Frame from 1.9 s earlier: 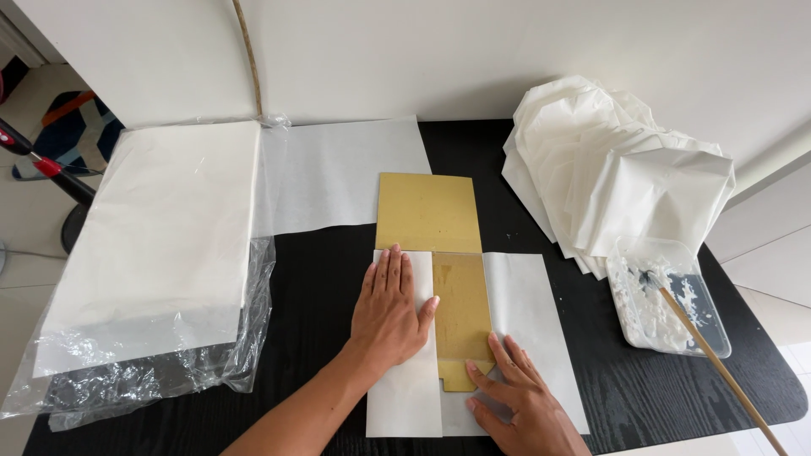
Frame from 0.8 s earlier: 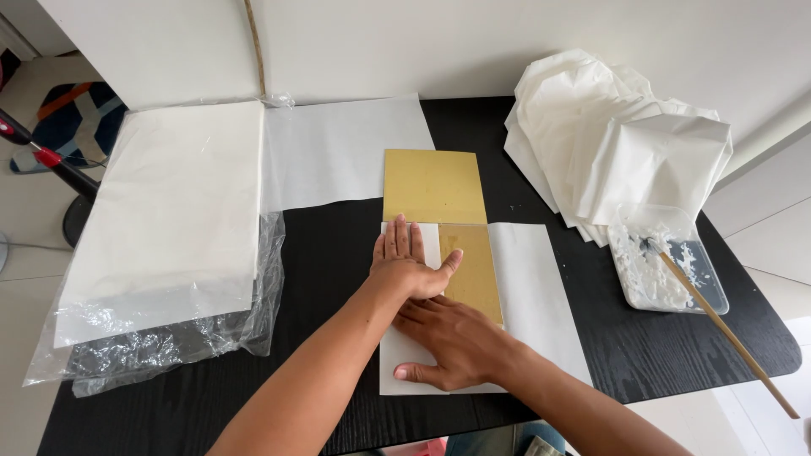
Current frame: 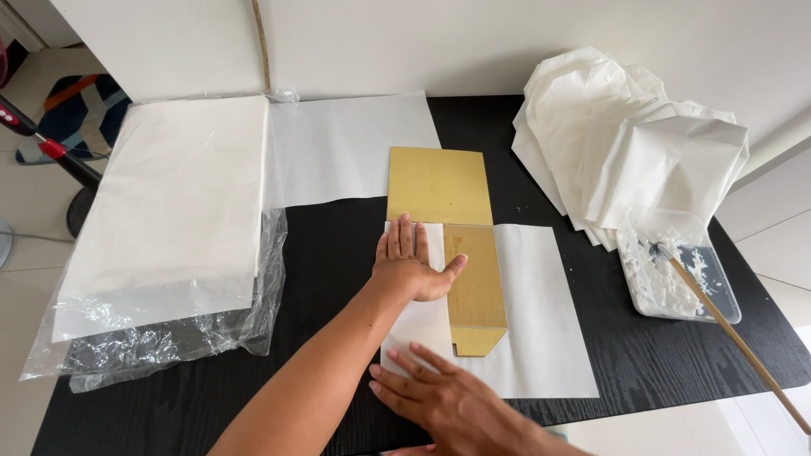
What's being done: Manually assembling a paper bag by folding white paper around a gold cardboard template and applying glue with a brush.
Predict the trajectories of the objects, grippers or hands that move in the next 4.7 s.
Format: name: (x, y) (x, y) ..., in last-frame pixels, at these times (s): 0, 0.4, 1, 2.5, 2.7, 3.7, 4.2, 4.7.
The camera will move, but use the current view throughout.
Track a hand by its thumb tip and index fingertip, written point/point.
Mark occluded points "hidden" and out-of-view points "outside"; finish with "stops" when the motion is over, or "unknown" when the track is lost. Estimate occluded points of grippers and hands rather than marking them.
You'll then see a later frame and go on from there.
left hand: (465, 259)/(418, 225) (452, 264)/(425, 224) (450, 281)/(433, 239) (480, 239)/(464, 207) (482, 223)/(474, 201) (469, 215)/(471, 199) (468, 210)/(466, 183) (416, 302)/(398, 249)
right hand: (399, 448)/(369, 389) (419, 445)/(409, 397) (521, 382)/(584, 344) (552, 271)/(538, 277) (554, 272)/(540, 278) (552, 274)/(535, 276) (593, 252)/(548, 267) (591, 262)/(526, 271)

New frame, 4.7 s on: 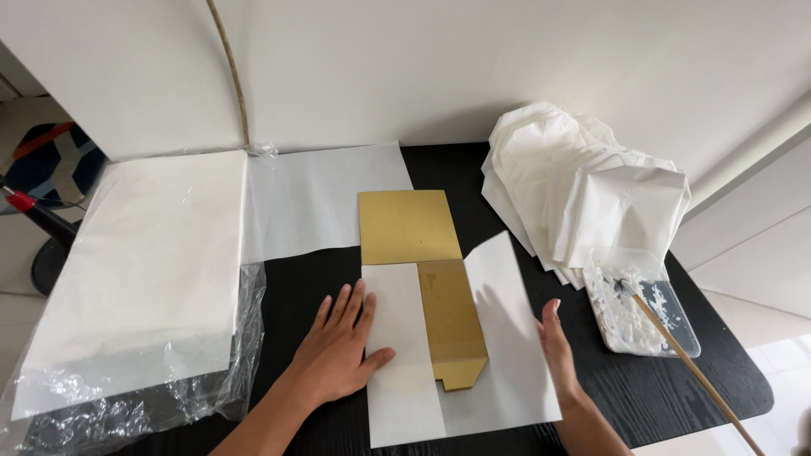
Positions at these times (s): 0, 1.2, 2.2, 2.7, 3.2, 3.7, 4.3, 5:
white paper sheet with folded flaps: (454, 345) (427, 337) (426, 343) (431, 345) (434, 350) (442, 352) (477, 349) (480, 329)
wooden-handled glue brush: (694, 371) (694, 371) (694, 371) (694, 371) (694, 371) (694, 371) (694, 371) (761, 386)
left hand: (392, 346)/(373, 293) (420, 343)/(391, 285) (409, 447)/(409, 307) (401, 454)/(414, 309) outside/(423, 328) (431, 315)/(425, 289) (508, 295)/(505, 251) (509, 284)/(489, 272)
right hand: (555, 300)/(498, 310) (430, 330)/(440, 284) (423, 362)/(440, 303) (447, 449)/(450, 389) outside/(447, 405) (488, 426)/(490, 418) (651, 435)/(708, 430) outside

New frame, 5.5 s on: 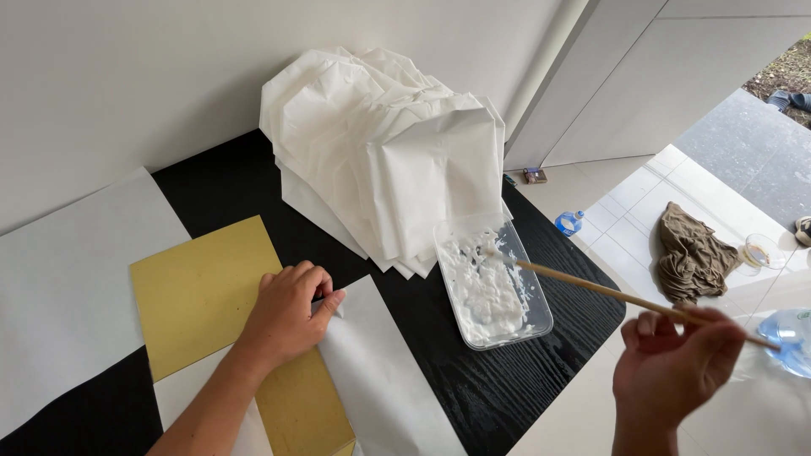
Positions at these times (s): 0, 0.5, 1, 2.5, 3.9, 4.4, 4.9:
white paper sheet with folded flaps: (329, 386) (323, 391) (316, 402) (323, 413) stops
wooden-handled glue brush: (627, 299) (615, 297) (605, 323) (476, 358) (462, 353) (480, 360) (489, 369)
right hand: (728, 318)/(693, 316) (717, 286)/(673, 286) (692, 319)/(686, 319) (512, 366)/(502, 358) (497, 361)/(487, 356) (517, 377)/(501, 359) (530, 384)/(507, 369)

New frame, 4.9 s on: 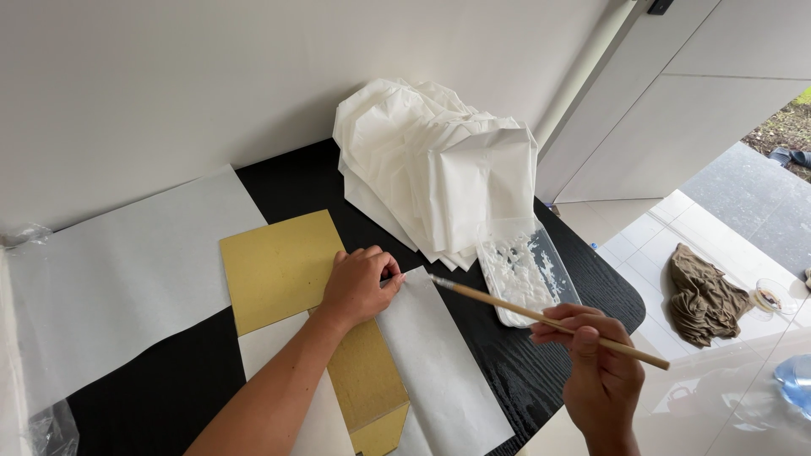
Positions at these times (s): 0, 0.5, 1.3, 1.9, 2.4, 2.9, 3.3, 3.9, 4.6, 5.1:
wooden-handled glue brush: (547, 322) (548, 343) (554, 345) (561, 367) (541, 349) (540, 343) (585, 377) (596, 398) outside (676, 357)
right hand: (584, 330)/(562, 324) (579, 350)/(554, 344) (593, 356)/(572, 349) (596, 364)/(578, 372) (570, 352)/(554, 355) (572, 354)/(553, 353) (616, 390)/(592, 380) (632, 416)/(606, 403) outside (737, 377)/(708, 368)

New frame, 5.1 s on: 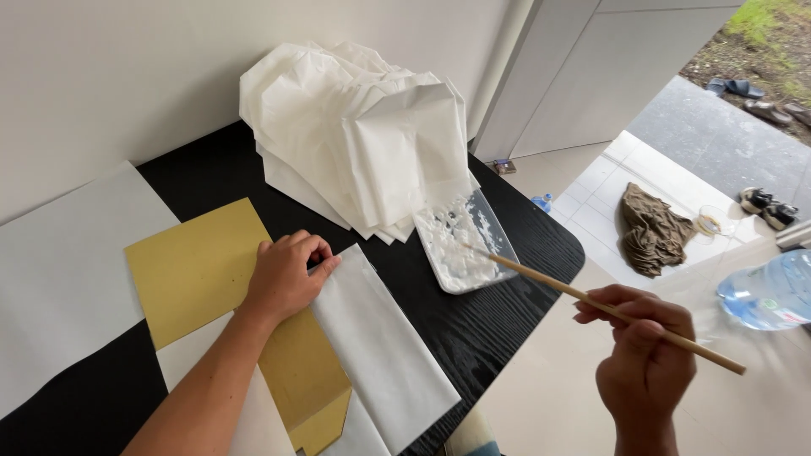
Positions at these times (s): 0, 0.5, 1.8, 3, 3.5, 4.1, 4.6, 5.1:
wooden-handled glue brush: (598, 305) (594, 285) (611, 421) (562, 409) (587, 421) (637, 455) (643, 455) (644, 450)
right hand: (652, 318)/(628, 312) (656, 283)/(625, 287) (669, 424)/(659, 423) (608, 415)/(604, 417) (640, 431)/(628, 428) (680, 455)/outside outside outside

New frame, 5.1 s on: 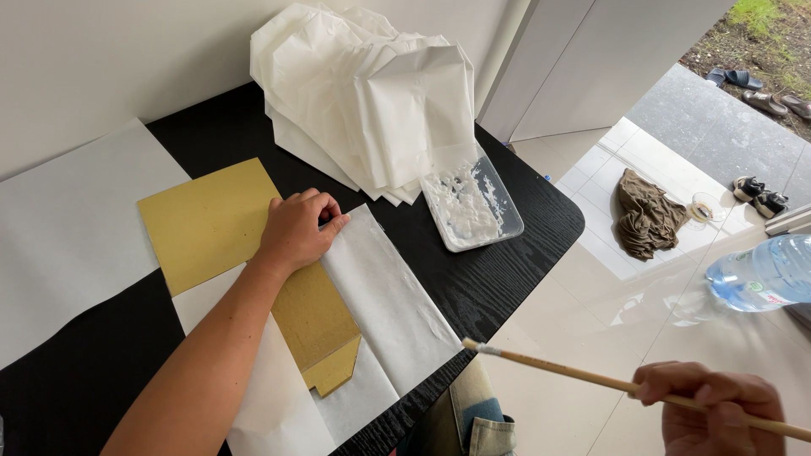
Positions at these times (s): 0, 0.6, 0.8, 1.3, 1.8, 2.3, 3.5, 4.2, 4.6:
wooden-handled glue brush: (640, 390) (613, 368) (593, 367) (547, 322) (546, 321) (522, 300) (505, 267) (627, 301) (510, 249)
left hand: (347, 219)/(336, 223) (346, 218)/(336, 223) (345, 218)/(335, 223) (346, 218)/(336, 224) (346, 218)/(336, 223) (345, 218)/(335, 223) (346, 218)/(335, 223) (343, 212)/(334, 220) (332, 210)/(331, 218)
right hand: (719, 398)/(703, 398) (672, 377)/(655, 374) (639, 369)/(635, 367) (596, 324)/(588, 327) (593, 321)/(581, 323) (566, 297)/(555, 303) (539, 260)/(525, 268) (678, 304)/(647, 321) (516, 266)/(513, 248)

